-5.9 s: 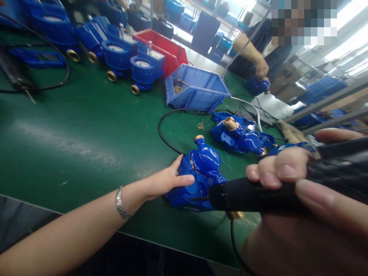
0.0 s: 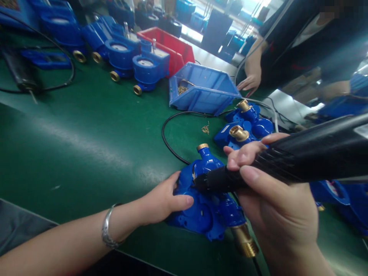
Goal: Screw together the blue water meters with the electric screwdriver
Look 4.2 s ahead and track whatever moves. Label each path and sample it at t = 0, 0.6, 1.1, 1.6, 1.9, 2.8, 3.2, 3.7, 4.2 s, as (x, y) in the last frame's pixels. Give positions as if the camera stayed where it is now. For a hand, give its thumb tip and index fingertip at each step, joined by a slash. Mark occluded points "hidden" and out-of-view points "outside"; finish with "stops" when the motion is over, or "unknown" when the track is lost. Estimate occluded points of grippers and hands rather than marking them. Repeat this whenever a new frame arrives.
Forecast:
black electric screwdriver: (287, 159) (269, 159) (287, 153) (309, 213) (314, 226) (322, 252) stops
blue water meter with brass fittings: (204, 199) (203, 197) (204, 202) (211, 203) (211, 206) (204, 216) (236, 234) (237, 229) (237, 223)
left hand: (198, 197)/(195, 174) (197, 200)/(194, 176) (198, 202)/(193, 177) (205, 212)/(192, 186) (195, 208)/(182, 182) (252, 275)/(238, 214) (276, 247)/(241, 211) (274, 251)/(238, 211) (272, 231)/(240, 200)
right hand: (238, 168)/(268, 140) (225, 170)/(252, 144) (224, 169)/(249, 138) unknown

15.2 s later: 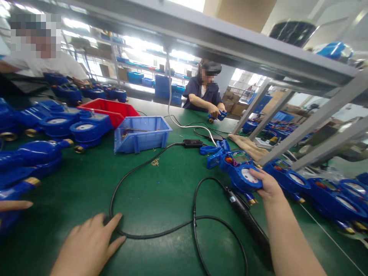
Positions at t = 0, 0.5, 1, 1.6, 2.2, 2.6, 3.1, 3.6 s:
blue water meter with exposed display: (243, 175) (199, 194) (146, 226) (143, 231) (144, 232) (141, 251) stops
blue plastic meter cover: hidden (216, 167) (216, 167) (212, 160) (209, 158) (192, 179) (181, 198) (178, 192)
left hand: (119, 233)/(119, 217) (141, 192)/(140, 181) (125, 200)/(137, 182) (139, 215)/(139, 186) (139, 214)/(138, 184) (134, 228)/(140, 174) (189, 237)/(184, 179) (189, 223)/(170, 172)
right hand: (249, 164)/(245, 166) (204, 187)/(203, 177) (148, 231)/(165, 208) (204, 168)/(213, 157) (207, 156)/(209, 151) (212, 170)/(185, 166) (194, 184)/(171, 180) (191, 183)/(174, 176)

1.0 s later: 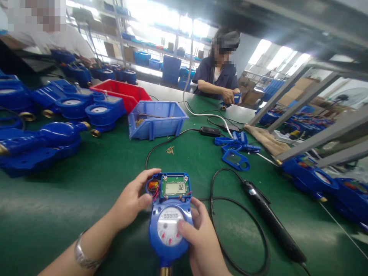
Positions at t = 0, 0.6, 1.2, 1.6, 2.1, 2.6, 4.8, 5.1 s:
blue water meter with exposed display: (171, 215) (168, 219) (169, 221) (181, 247) stops
blue plastic meter cover: (236, 159) (231, 153) (231, 151) (230, 176) (221, 197) (217, 190) (207, 224) (194, 222)
left hand: (152, 190)/(159, 171) (165, 205)/(161, 175) (165, 204)/(159, 173) (172, 223)/(171, 166) (226, 236)/(219, 175) (227, 222)/(201, 166) unknown
right hand: (177, 221)/(187, 198) (221, 160)/(231, 149) (231, 148)/(231, 143) (256, 168)/(219, 160) (234, 181)/(204, 175) (229, 179)/(204, 170) (232, 255)/(201, 166) (236, 254)/(207, 168)

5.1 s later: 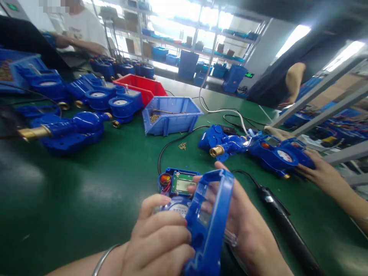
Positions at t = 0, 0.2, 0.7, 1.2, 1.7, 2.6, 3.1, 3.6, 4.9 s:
blue water meter with exposed display: (177, 199) (177, 199) (177, 199) (179, 209) stops
blue plastic meter cover: (210, 219) (195, 218) (224, 175) (209, 172) (207, 171) (204, 173) (203, 175) (202, 176) (195, 176)
left hand: (198, 257)/(188, 257) (199, 256)/(187, 249) (161, 191)/(161, 182) (158, 192)/(166, 190) (164, 188)/(167, 189) (165, 188)/(170, 196) (164, 189)/(169, 194) (168, 189)/(170, 195) (174, 184)/(183, 172)
right hand: (257, 259)/(225, 166) (208, 259)/(223, 200) (210, 198)/(221, 161) (202, 193)/(206, 164) (200, 192)/(205, 163) (198, 197)/(204, 161) (197, 198)/(203, 162) (197, 199)/(203, 162) (192, 193)/(194, 158)

